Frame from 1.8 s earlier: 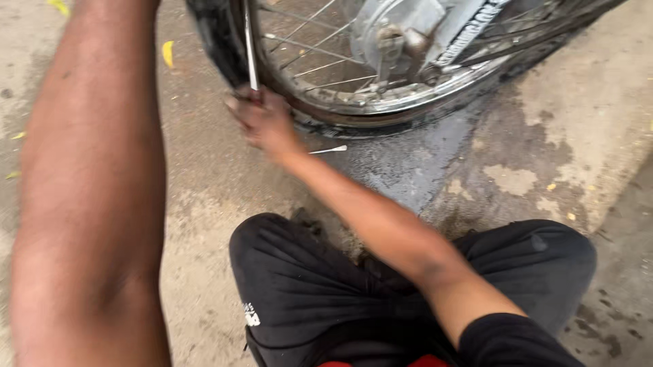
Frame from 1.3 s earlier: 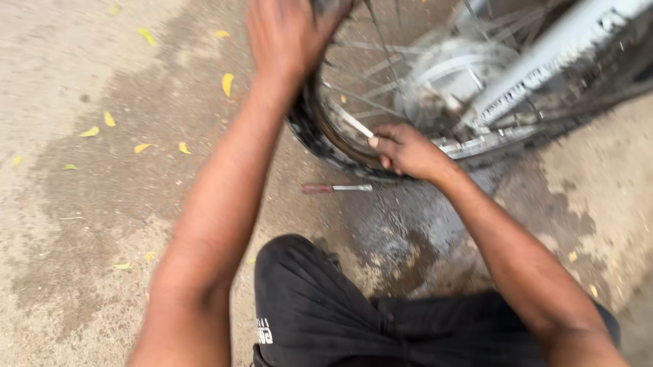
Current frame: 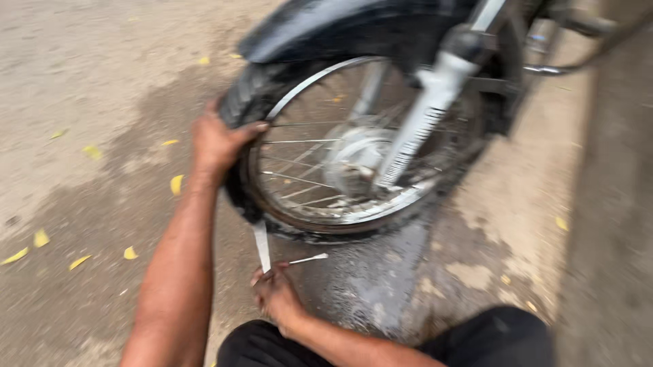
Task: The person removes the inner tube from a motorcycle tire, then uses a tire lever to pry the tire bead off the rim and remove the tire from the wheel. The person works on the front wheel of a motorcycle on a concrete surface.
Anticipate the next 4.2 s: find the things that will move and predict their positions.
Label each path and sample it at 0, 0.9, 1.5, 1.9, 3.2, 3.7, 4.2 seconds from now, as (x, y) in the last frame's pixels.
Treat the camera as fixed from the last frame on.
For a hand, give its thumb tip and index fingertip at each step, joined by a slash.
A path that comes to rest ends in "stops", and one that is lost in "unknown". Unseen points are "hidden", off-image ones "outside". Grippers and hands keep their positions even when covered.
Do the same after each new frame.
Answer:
red-handled metal tire lever: (264, 257) (509, 66) (502, 159) (473, 212) (425, 246) (317, 197) (292, 186)
spoked motorcycle front wheel with black tire: (357, 148) (358, 145) (347, 144) (351, 144) (353, 164) (356, 155) (360, 144)
left hand: (266, 129)/(222, 96) (266, 118)/(222, 86) (252, 171)/(227, 155) (254, 170)/(226, 154) (241, 136)/(197, 115) unknown
right hand: (264, 277)/(264, 272) (515, 71)/(513, 60) (503, 170)/(507, 162) (482, 217)/(485, 208) (433, 252)/(430, 251) (340, 213)/(330, 203) (302, 188)/(294, 189)

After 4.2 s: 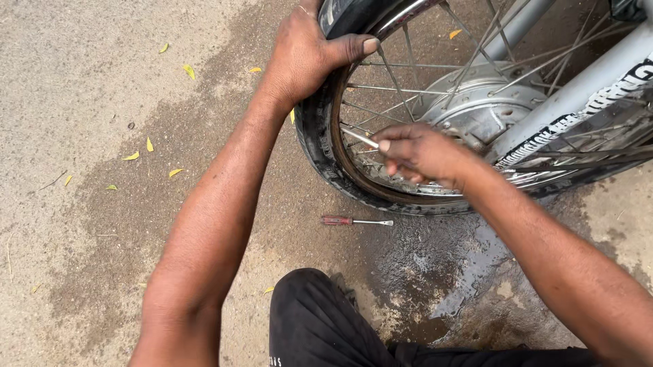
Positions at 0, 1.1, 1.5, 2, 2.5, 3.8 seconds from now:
red-handled metal tire lever: (369, 142) (307, 152) (326, 159) (367, 158) (317, 172) (337, 216)
left hand: (374, 50)/(340, 1) (361, 59)/outside (366, 46)/(321, 21) (371, 45)/(343, 17) (371, 46)/(345, 27) (360, 54)/outside
right hand: (381, 148)/(370, 145) (278, 170)/(282, 162) (306, 181)/(310, 165) (375, 174)/(374, 163) (294, 184)/(300, 173) (340, 221)/(342, 205)

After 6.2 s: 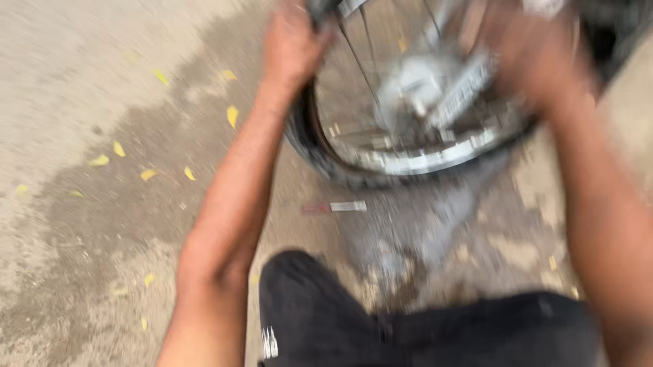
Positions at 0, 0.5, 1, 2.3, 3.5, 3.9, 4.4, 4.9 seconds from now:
red-handled metal tire lever: (473, 25) (354, 92) (324, 129) (281, 117) (629, 132) (614, 24) (345, 97) (333, 110)
spoked motorcycle front wheel with black tire: (418, 87) (426, 71) (417, 70) (414, 80) (413, 81) (416, 80) (409, 69) (407, 69)
left hand: (335, 25)/(307, 1) (350, 25)/outside (345, 21)/outside (322, 25)/outside (329, 11)/outside (332, 11)/outside (334, 7)/outside (341, 12)/(321, 4)
right hand: (446, 59)/(449, 21) (371, 99)/(361, 90) (325, 113)/(318, 109) (256, 130)/(263, 142) (625, 163)/(637, 146) (608, 71)/(622, 51) (361, 104)/(359, 98) (343, 112)/(337, 112)

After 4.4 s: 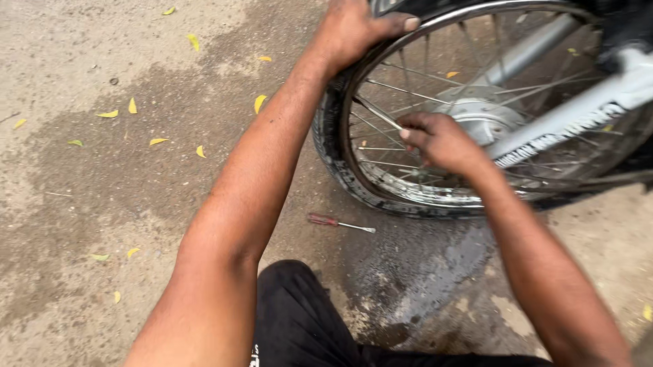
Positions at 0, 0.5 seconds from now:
red-handled metal tire lever: (389, 120) (374, 131)
left hand: (409, 27)/(388, 3) (414, 34)/(393, 18)
right hand: (404, 133)/(402, 124) (384, 138)/(376, 134)

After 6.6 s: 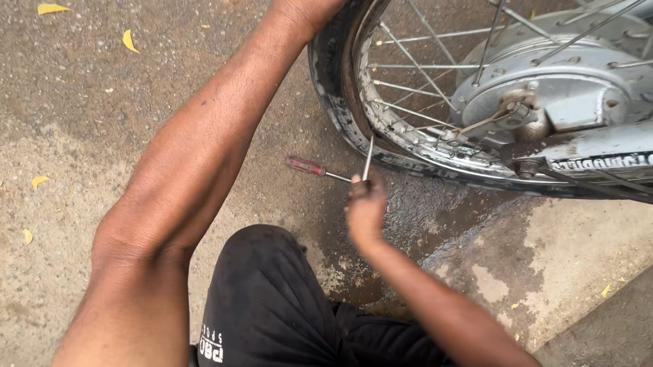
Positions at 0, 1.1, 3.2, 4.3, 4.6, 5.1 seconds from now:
red-handled metal tire lever: (366, 169) (302, 175) (313, 202) (394, 256) (373, 250) (356, 204)
spoked motorcycle front wheel with black tire: hidden hidden hidden (534, 199) (475, 125) (485, 122)
right hand: (354, 177)/(364, 166) (313, 186)/(319, 168) (300, 208)/(308, 207) (389, 265)/(388, 254) (371, 267)/(374, 250) (360, 235)/(365, 207)

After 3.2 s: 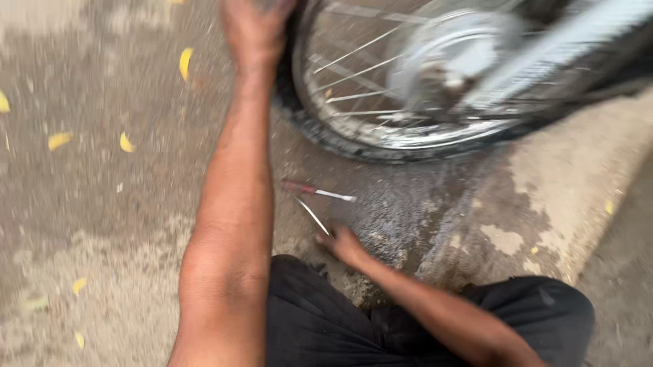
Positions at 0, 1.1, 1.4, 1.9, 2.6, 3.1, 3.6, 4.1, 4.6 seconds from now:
red-handled metal tire lever: (318, 222) (407, 244) (386, 244) (352, 204) (344, 194) (320, 188) (377, 164) (344, 131) (341, 133)
spoked motorcycle front wheel with black tire: hidden (476, 139) (416, 103) (420, 98) (394, 92) (390, 90) (404, 89) (410, 89) (422, 91)
right hand: (309, 231)/(316, 229) (405, 253)/(401, 245) (390, 260)/(387, 245) (366, 230)/(361, 205) (337, 221)/(340, 201) (312, 219)/(321, 192) (354, 173)/(349, 164) (325, 148)/(321, 139) (325, 152)/(326, 140)

